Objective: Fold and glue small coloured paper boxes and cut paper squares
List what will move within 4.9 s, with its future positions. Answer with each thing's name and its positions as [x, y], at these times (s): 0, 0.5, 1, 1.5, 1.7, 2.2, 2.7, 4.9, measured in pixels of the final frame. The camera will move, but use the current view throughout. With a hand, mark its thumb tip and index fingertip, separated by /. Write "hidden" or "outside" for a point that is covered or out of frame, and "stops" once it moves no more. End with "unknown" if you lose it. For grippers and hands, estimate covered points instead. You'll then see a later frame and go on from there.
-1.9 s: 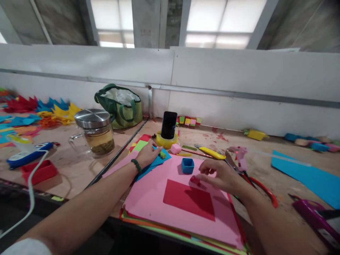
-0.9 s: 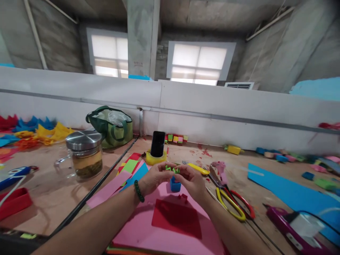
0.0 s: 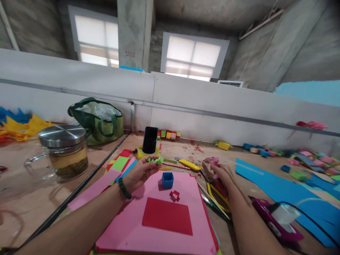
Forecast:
small green folded paper piece: [157, 161] [154, 157] [155, 159] [155, 159] [155, 160] [155, 159] [154, 159] [147, 146]
pink hot glue gun: [212, 164] [208, 149] [186, 166] [186, 166] [186, 166] [185, 167] [186, 166] hidden
left hand: [158, 163]/[156, 157] [155, 161]/[155, 154] [157, 161]/[157, 156] [157, 162]/[157, 156] [158, 163]/[157, 157] [158, 162]/[157, 157] [158, 162]/[157, 157] [146, 149]/[144, 147]
right hand: [213, 163]/[215, 169] [201, 154]/[198, 158] [181, 173]/[183, 180] [179, 173]/[178, 176] [179, 172]/[179, 175] [179, 173]/[179, 178] [178, 173]/[180, 178] unknown

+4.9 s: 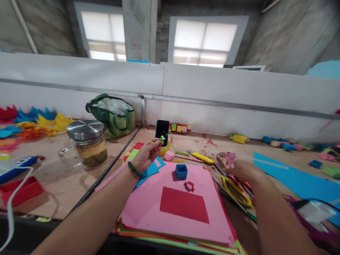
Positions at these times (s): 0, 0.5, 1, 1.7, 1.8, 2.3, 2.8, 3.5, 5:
small green folded paper piece: [161, 139] [166, 146] [168, 150] [170, 153] [170, 153] [173, 156] [171, 153] [176, 164] [180, 165]
small blue paper box: [181, 171] [181, 173] [177, 178] stops
thin wooden stick: hidden hidden hidden hidden hidden [243, 159] [196, 165] [196, 168] [198, 171]
left hand: [160, 142]/[158, 140] [166, 147]/[164, 143] [170, 152]/[169, 145] [172, 155]/[170, 148] [173, 156]/[170, 149] [174, 158]/[172, 151] [173, 155]/[170, 150] [178, 165]/[176, 161] [184, 168]/[181, 163]

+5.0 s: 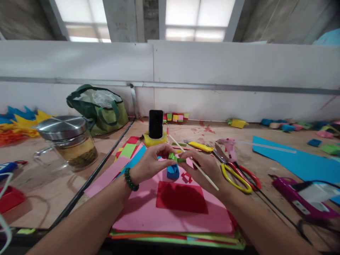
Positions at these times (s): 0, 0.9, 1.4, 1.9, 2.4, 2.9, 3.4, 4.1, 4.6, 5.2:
small green folded paper piece: [175, 158] [171, 164] [171, 168] [172, 166] [172, 166] [172, 167] [173, 167] [173, 167] [171, 163] [171, 159]
small blue paper box: [173, 171] [173, 171] [173, 172] [174, 172] [174, 172] [175, 171] [175, 171] [175, 171] [174, 169] [174, 161]
thin wooden stick: [194, 163] [216, 156] [206, 163] [198, 165] [200, 162] [198, 163] [198, 163] [198, 163] [217, 155] hidden
left hand: [178, 161]/[176, 155] [171, 161]/[170, 158] [171, 168]/[171, 166] [175, 171]/[175, 168] [175, 178]/[180, 159] [174, 176]/[177, 169] [174, 176]/[176, 171] [175, 176]/[176, 171] [174, 177]/[178, 159] [171, 167]/[175, 141]
right hand: [180, 162]/[181, 161] [219, 142]/[201, 159] [197, 154]/[191, 170] [183, 159]/[184, 174] [186, 155]/[185, 170] [184, 155]/[184, 169] [184, 155]/[182, 169] [185, 153]/[184, 169] [206, 146]/[199, 152] [182, 167]/[179, 147]

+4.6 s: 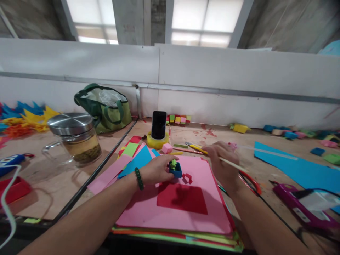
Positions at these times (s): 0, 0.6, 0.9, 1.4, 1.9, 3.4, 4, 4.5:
small green folded paper piece: [173, 164] [173, 160] [179, 164] [178, 170] [179, 161] [171, 148] stops
pink hot glue gun: [232, 147] [232, 147] [232, 147] [232, 147] [232, 147] [252, 133] [209, 154] [205, 154]
small blue paper box: [176, 169] [176, 162] [180, 163] [174, 163] [169, 159] [163, 154] stops
thin wooden stick: [219, 158] hidden hidden hidden hidden [204, 170] stops
left hand: [175, 178]/[180, 160] [173, 168]/[178, 143] [178, 171]/[179, 141] [178, 157]/[182, 154] [180, 167]/[180, 153] [174, 149]/[171, 148] [173, 150]/[170, 148] [175, 153]/[171, 150]
right hand: [208, 149]/[201, 154] [184, 168]/[182, 148] [182, 168]/[179, 149] [188, 168]/[180, 151] [183, 163]/[182, 160] [231, 138]/[224, 139] [208, 163]/[203, 170] [201, 165]/[205, 172]

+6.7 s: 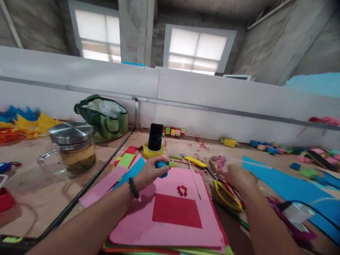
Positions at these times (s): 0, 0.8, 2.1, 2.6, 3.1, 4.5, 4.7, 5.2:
small green folded paper piece: [172, 164] hidden [173, 185] [178, 175] [175, 177] hidden hidden [166, 174]
small blue paper box: [163, 169] [167, 174] [168, 176] [170, 172] [166, 167] [144, 151] [145, 153] [155, 166]
small pink paper box: hidden hidden hidden hidden [167, 159] [165, 184] [168, 185] [170, 187]
left hand: [173, 167]/[171, 165] [177, 179]/[177, 162] [179, 176]/[178, 160] [172, 162]/[175, 162] [174, 176]/[174, 164] [151, 156]/[150, 147] [153, 158]/[151, 148] [158, 173]/[162, 162]
right hand: [209, 167]/[220, 174] [178, 183]/[174, 162] [173, 187]/[175, 183] [178, 176]/[182, 174] [174, 178]/[177, 176] [175, 191]/[165, 189] [172, 193]/[169, 172] [180, 186]/[177, 173]

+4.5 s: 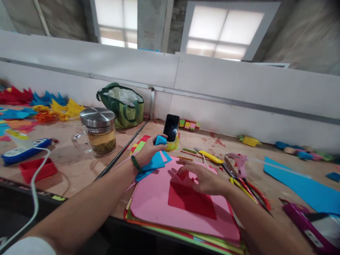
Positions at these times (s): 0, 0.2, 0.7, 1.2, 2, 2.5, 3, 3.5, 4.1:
small green folded paper piece: hidden hidden [182, 165] [184, 174] [187, 173] [186, 175] stops
small blue paper box: [160, 141] [161, 142] [171, 156] [177, 163] [180, 163] [182, 164] [182, 165] [184, 166] [184, 169]
thin wooden stick: [207, 166] [207, 166] [207, 166] [207, 166] [216, 175] [214, 172] [220, 171] [226, 158] [219, 161]
left hand: [168, 146]/[167, 137] [170, 148]/[168, 139] [174, 163]/[178, 153] [177, 171]/[184, 162] [178, 171]/[189, 164] [180, 171]/[190, 164] [181, 172]/[189, 165] [188, 175]/[192, 167] [185, 176]/[191, 171]
right hand: [190, 182]/[181, 179] [188, 184]/[185, 163] [195, 178]/[192, 165] [224, 169]/[224, 173] [209, 171]/[205, 165] [205, 173]/[201, 173] [213, 165]/[209, 163] [205, 156]/[203, 162] [201, 158]/[201, 165]

